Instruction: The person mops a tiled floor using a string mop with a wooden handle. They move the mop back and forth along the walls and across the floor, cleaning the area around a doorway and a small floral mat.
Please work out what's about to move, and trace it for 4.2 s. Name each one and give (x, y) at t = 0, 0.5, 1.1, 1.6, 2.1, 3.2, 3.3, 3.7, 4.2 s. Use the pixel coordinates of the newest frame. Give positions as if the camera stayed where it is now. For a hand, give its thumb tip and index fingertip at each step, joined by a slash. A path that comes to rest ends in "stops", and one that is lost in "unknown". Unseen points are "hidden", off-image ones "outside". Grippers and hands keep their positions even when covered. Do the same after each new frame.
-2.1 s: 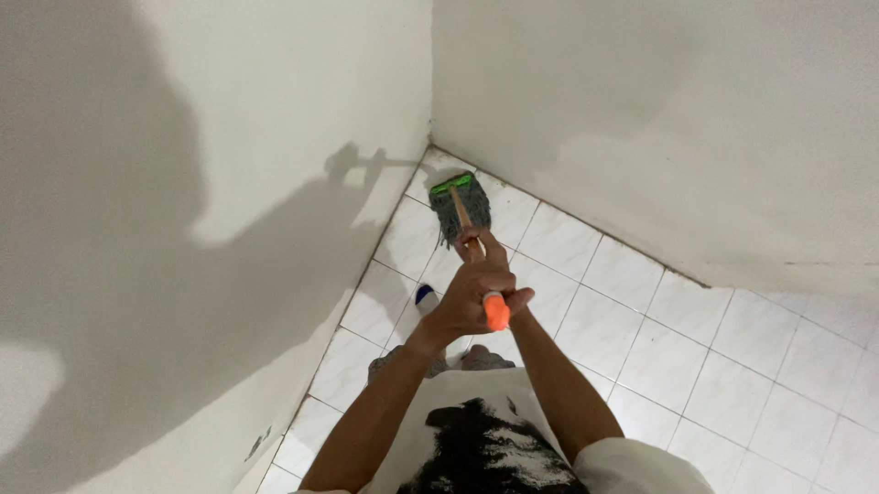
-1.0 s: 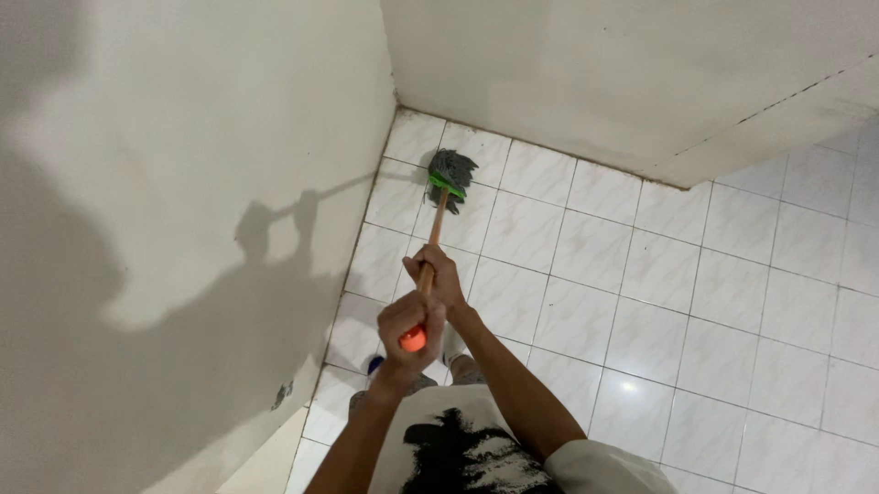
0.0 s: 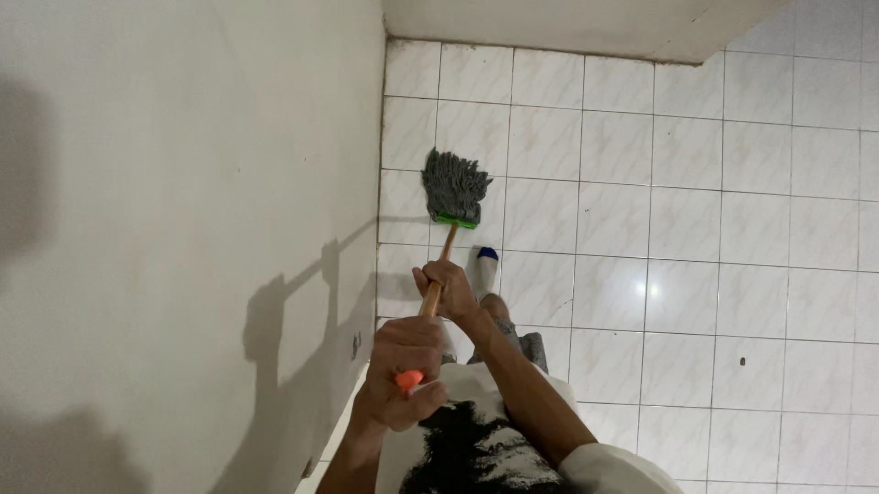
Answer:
string mop with wooden handle: (445, 255) (492, 127) (482, 73) (432, 105) (397, 56) (418, 101) (415, 90) (390, 48) (388, 53)
left hand: (447, 387)/(416, 384) (505, 235)/(498, 244) (507, 73)/(486, 107) (433, 53)/(415, 100) (434, 120)/(413, 135) (388, 14)/(383, 61) (392, 23)/(372, 73) (413, 118)/(396, 130) (372, 74)/(364, 104)
right hand: (413, 270)/(434, 284) (466, 182)/(472, 177) (447, 125)/(464, 130) (389, 158)/(408, 163) (385, 111)/(401, 119) (379, 152)/(391, 153) (375, 135)/(387, 150) (375, 102)/(393, 107) (371, 118)/(386, 118)

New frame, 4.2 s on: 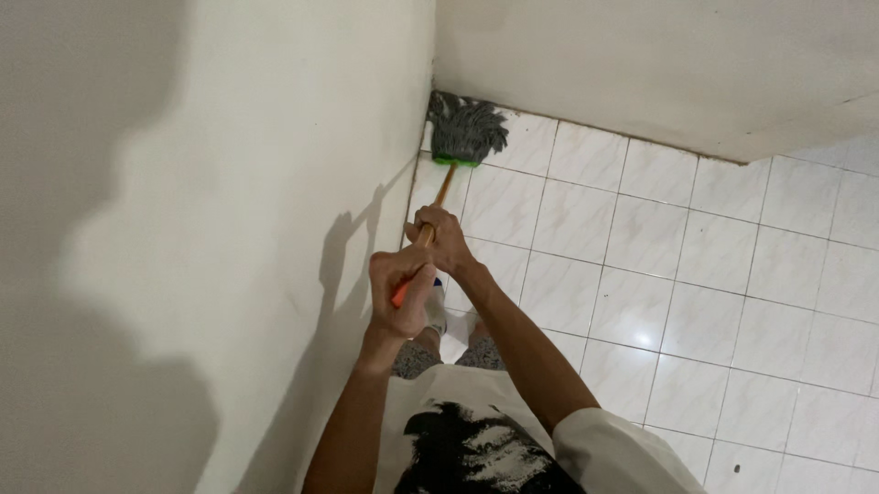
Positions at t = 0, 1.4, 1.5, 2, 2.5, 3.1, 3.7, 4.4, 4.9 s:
string mop with wooden handle: (441, 199) (457, 190) (469, 206) (517, 245) (448, 242) (431, 182) (424, 193) (439, 231) (448, 197)
left hand: (427, 269)/(413, 290) (438, 263)/(424, 280) (419, 253)/(408, 280) (393, 281)/(383, 312) (446, 339)/(429, 354) (439, 300)/(419, 306) (434, 278)/(412, 302) (461, 372)/(421, 383) (480, 326)/(456, 330)
right hand: (411, 232)/(426, 234) (418, 212)/(434, 222) (418, 218)/(433, 231) (441, 230)/(458, 255) (403, 255)/(434, 276) (408, 219)/(423, 227) (399, 223)/(418, 236) (403, 242)/(429, 269) (427, 223)/(443, 235)

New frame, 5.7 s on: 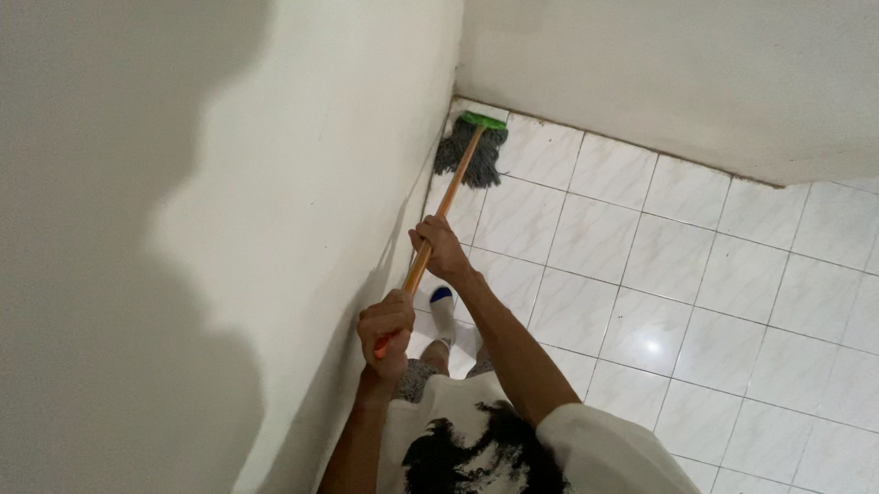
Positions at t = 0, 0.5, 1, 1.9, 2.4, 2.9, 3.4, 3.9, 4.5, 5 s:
string mop with wooden handle: (445, 204) (455, 189) (457, 186) (455, 204) (468, 213) (506, 293) (548, 251) (582, 212) (641, 280) (656, 237)
left hand: (410, 330)/(402, 330) (438, 323)/(425, 321) (445, 326)/(431, 328) (443, 336)/(429, 331) (456, 342)/(448, 338) (496, 399)/(476, 400) (563, 392)/(531, 388) (583, 333)/(571, 331) (685, 346)/(665, 357) (673, 372)/(656, 366)
right hand: (411, 235)/(423, 243) (424, 227)/(437, 234) (428, 222)/(440, 229) (426, 237)/(439, 244) (435, 236)/(448, 245) (452, 282)/(469, 305) (506, 249)/(515, 269) (529, 230)/(542, 238) (554, 272)/(576, 287) (594, 239)/(605, 255)

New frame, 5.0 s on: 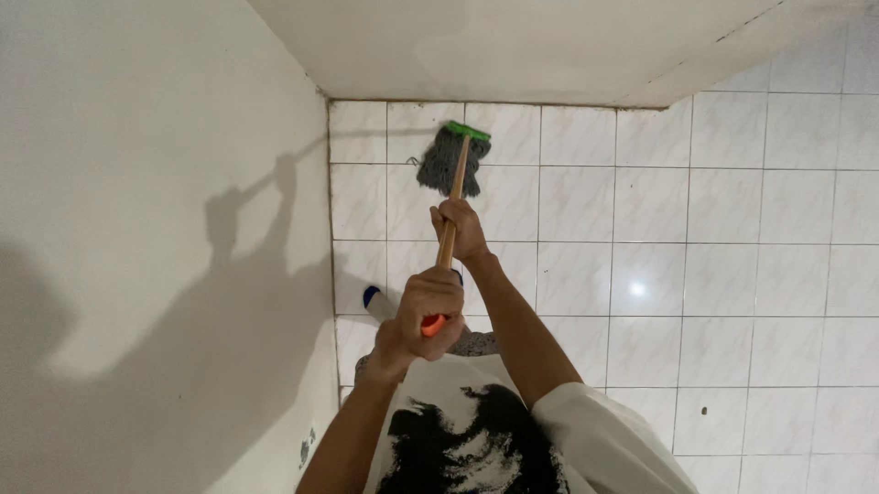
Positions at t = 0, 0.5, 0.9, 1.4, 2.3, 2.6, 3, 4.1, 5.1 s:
string mop with wooden handle: (455, 196) (459, 229) (456, 313) (518, 259) (637, 246) (655, 272) (647, 232) (590, 285) (484, 270)
left hand: (453, 321)/(435, 320) (421, 338)/(411, 340) (410, 343)/(399, 368) (511, 356)/(483, 362) (655, 287)/(626, 318) (696, 261)/(664, 304) (697, 324)/(663, 337) (614, 288)/(590, 328) (474, 373)/(458, 387)
right hand: (433, 211)/(446, 223) (418, 246)/(437, 251) (427, 299)/(435, 295) (481, 254)/(488, 274) (554, 246)/(571, 262) (568, 256)/(580, 263) (585, 228)/(597, 249) (512, 274)/(514, 268) (443, 273)/(461, 283)

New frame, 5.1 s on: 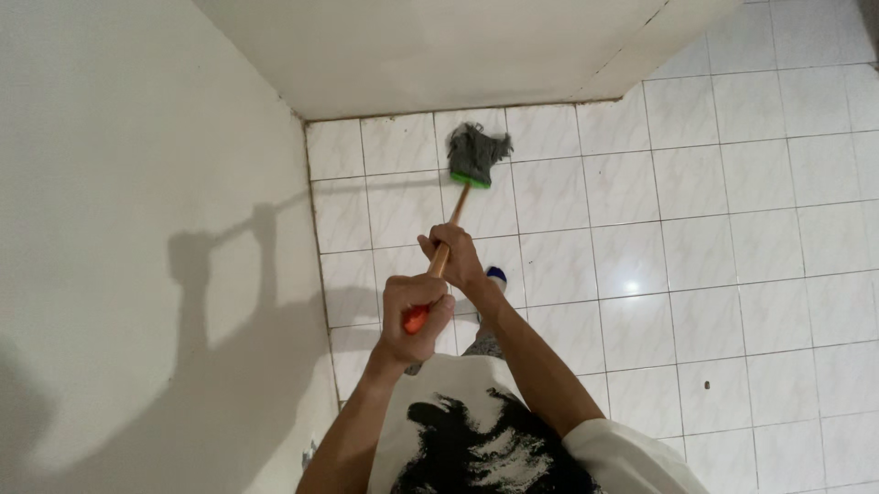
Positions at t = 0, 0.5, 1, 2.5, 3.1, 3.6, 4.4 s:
string mop with wooden handle: (453, 221) (431, 239) (488, 160) (359, 181) (304, 218) (278, 241) (294, 203)
left hand: (448, 298)/(436, 316) (412, 293)/(383, 314) (507, 229)/(486, 244) (348, 238)/(326, 256) (259, 234)/(245, 267) (187, 229)/(178, 265) (272, 251)/(251, 278)
right hand: (421, 240)/(439, 248) (402, 249)/(418, 262) (465, 189)/(477, 191) (351, 205)/(371, 213) (288, 255)/(298, 252) (263, 267)/(266, 260) (296, 234)/(311, 238)

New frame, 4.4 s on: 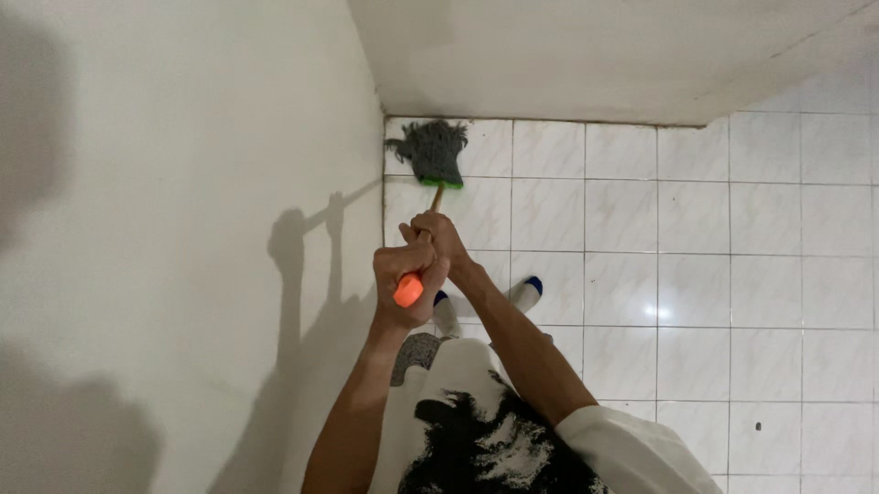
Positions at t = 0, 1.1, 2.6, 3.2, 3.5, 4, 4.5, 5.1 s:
string mop with wooden handle: (434, 207) (656, 190) (726, 250) (810, 192) (878, 207) (869, 225) (818, 195) (828, 249)
left hand: (441, 258)/(416, 282) (690, 254)/(668, 258) (817, 322)/(792, 326) outside outside outside (851, 281)/(831, 288) outside
right hand: (409, 234)/(424, 240) (601, 198)/(615, 215) (660, 241)/(671, 262) (728, 212)/(723, 218) (784, 222)/(778, 211) (741, 226)/(752, 232) (729, 221)/(740, 222) (706, 258)/(712, 266)

